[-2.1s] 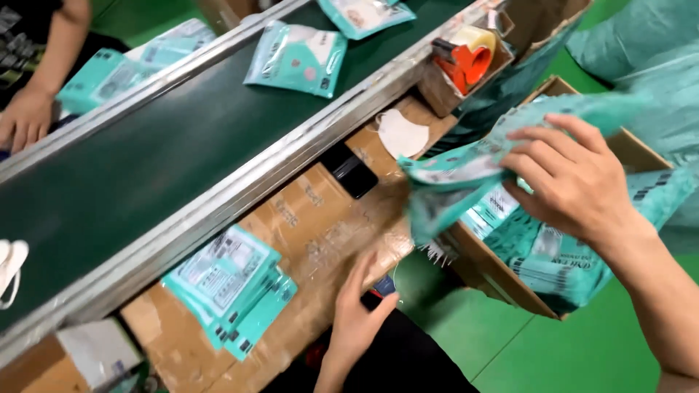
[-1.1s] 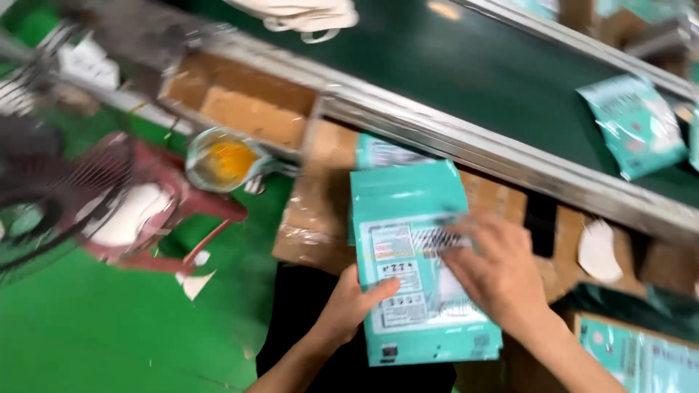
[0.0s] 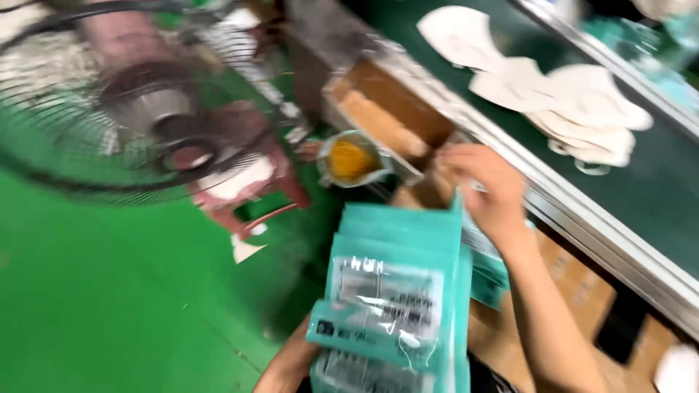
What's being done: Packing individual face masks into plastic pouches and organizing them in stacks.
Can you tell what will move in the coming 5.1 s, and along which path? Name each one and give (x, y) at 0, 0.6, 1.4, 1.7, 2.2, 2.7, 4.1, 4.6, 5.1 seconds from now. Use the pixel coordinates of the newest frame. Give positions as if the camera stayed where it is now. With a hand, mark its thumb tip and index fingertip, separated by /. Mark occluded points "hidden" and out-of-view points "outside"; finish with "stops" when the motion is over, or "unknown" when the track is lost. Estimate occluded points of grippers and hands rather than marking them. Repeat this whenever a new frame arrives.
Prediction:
thick stack of teal pouches: (393, 297) (431, 266) (468, 257) (466, 305) (486, 274) (474, 266) (467, 260) (461, 253) (461, 253)
small stack of teal pouches: (486, 257) (504, 256) (547, 293) (518, 267) (533, 267) (535, 279) (566, 294) (621, 317) (621, 317)
stack of white masks: (579, 109) (579, 109) (579, 109) (579, 109) (579, 109) (579, 109) (579, 109) (583, 153) (624, 380)
left hand: (339, 312)/(354, 301) (415, 267)/(417, 255) (457, 252)/(459, 242) (458, 228)/(452, 213) (467, 235)/(459, 217) (476, 224)/(467, 210) (502, 236)/(485, 226) (616, 224)/(693, 160) outside
right hand: (458, 170)/(445, 158) (516, 253)/(511, 256) (561, 317)/(558, 315) (532, 291)/(529, 286) (524, 305)/(551, 268) (540, 304)/(554, 297) (573, 301)/(548, 281) (547, 302)/(527, 279) outside

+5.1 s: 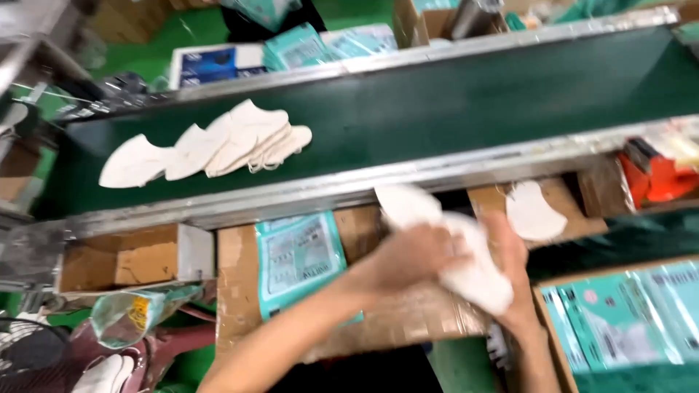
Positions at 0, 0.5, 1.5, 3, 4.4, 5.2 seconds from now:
stack of white masks: (453, 249) (439, 280) (440, 278) (323, 304) hidden hidden
teal mask pouch: hidden hidden (297, 253) (245, 269) (215, 367) (251, 318)
left hand: (440, 265)/(468, 260) (429, 319)/(397, 237) (429, 299)/(398, 235) (233, 318)/(224, 312) (204, 389)/(203, 363) outside/(143, 380)
right hand: (457, 275)/(492, 220) (436, 310)/(450, 238) (422, 296)/(461, 240) (292, 298)/(300, 284) unknown

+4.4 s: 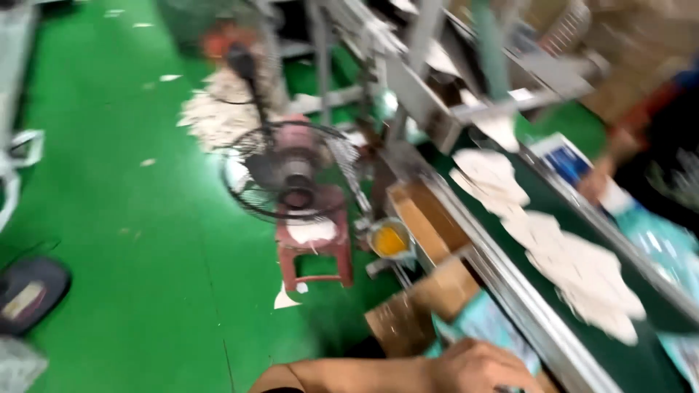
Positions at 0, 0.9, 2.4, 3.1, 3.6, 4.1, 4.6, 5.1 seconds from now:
teal mask pouch: (453, 344) (508, 360) outside stops
stack of white masks: (590, 284) (590, 284) (682, 375) outside outside outside (491, 358) (490, 386)
teal mask pouch: hidden hidden (535, 326) (535, 326) (535, 326) (535, 326) (507, 304) (555, 321)
left hand: (520, 391)/(526, 376) (489, 338)/(493, 333) outside outside outside outside (508, 335)/(518, 332) (524, 367)/(537, 363)

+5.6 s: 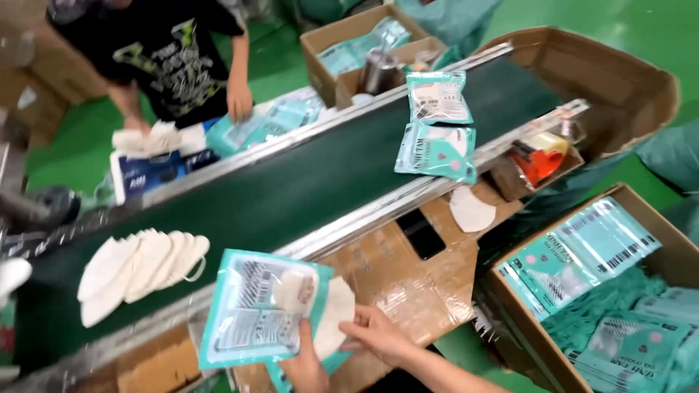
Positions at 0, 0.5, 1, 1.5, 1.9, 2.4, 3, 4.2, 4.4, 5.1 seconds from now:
teal mask pouch: (265, 309) (325, 317) (352, 329) (353, 347) (354, 340) (472, 126) stops
stack of white masks: (147, 267) (147, 267) (147, 267) (147, 267) (147, 267) (232, 226) (275, 218) (388, 280) (329, 310) (330, 328)
teal mask pouch: hidden (284, 309) (284, 309) (284, 309) (284, 309) (284, 309) (284, 309) (279, 316) (266, 322) (279, 303)
left hand: (311, 323)/(294, 311) (324, 347)/(301, 323) unknown
right hand: (343, 322)/(336, 312) (360, 324)/(356, 306) (365, 297)/(368, 296) (363, 311)/(365, 310) (356, 325)/(354, 321) (277, 211)/(294, 185) (286, 233)/(279, 177) (398, 286)/(398, 279) (343, 298)/(345, 287) (335, 318)/(339, 303)

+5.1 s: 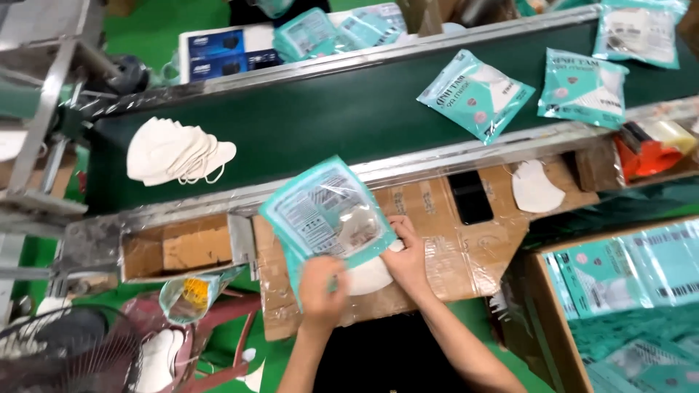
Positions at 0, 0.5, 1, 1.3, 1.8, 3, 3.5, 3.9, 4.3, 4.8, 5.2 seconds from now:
thick stack of teal pouches: (297, 278) (297, 278) (297, 278) (297, 278) (297, 278) (297, 278) (297, 278) (297, 278) (381, 225) (367, 232) (354, 240)
teal mask pouch: (325, 216) (309, 233) (363, 292) (403, 284) (406, 288) (439, 140) (524, 79) stops
left hand: (339, 269)/(329, 261) (331, 272)/(325, 254) (361, 280)/(358, 260) (333, 269)/(331, 266) (363, 266)/(361, 256) (358, 148)/(361, 145) unknown
right hand: (373, 245)/(379, 233) (361, 268)/(352, 259) (379, 282)/(383, 266) (424, 246)/(428, 232) (432, 249)/(432, 246) (636, 238)/(635, 237) (665, 202)/(689, 180) (698, 186)/outside (487, 218)/(484, 209) (368, 242)/(376, 220) (364, 224)/(363, 215)

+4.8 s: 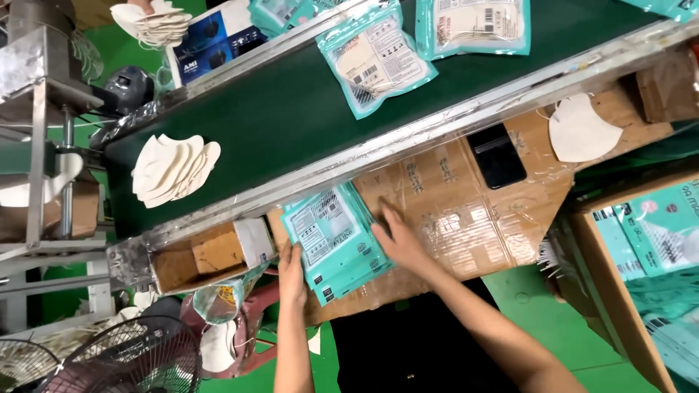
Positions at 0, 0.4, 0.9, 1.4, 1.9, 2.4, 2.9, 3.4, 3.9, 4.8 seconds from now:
thick stack of teal pouches: (336, 240) (337, 242) (340, 232) (336, 259) stops
stack of white masks: (175, 169) (175, 169) (175, 169) (281, 117) (459, 229) (447, 220) (457, 224) (459, 205) (383, 259) (385, 244)
teal mask pouch: hidden hidden hidden (330, 237) (330, 237) (330, 237) (330, 237) (332, 239) (325, 253) (319, 246)
left hand: (298, 244)/(299, 234) (295, 243)/(294, 233) (295, 244)/(300, 229) (304, 143)/(266, 105) (430, 254)/(450, 235) (459, 266)/(408, 213) (450, 256)/(419, 221) (351, 269)/(348, 265) (356, 283)/(350, 280) (364, 284)/(358, 268)
right hand: (371, 229)/(379, 202) (364, 211)/(367, 198) (369, 203)/(359, 192) (397, 209)/(386, 201) (457, 233)/(454, 205) (452, 252)/(467, 192) (475, 246)/(476, 218) (472, 217)/(474, 212) (379, 265)/(375, 251) (401, 286)/(393, 273)

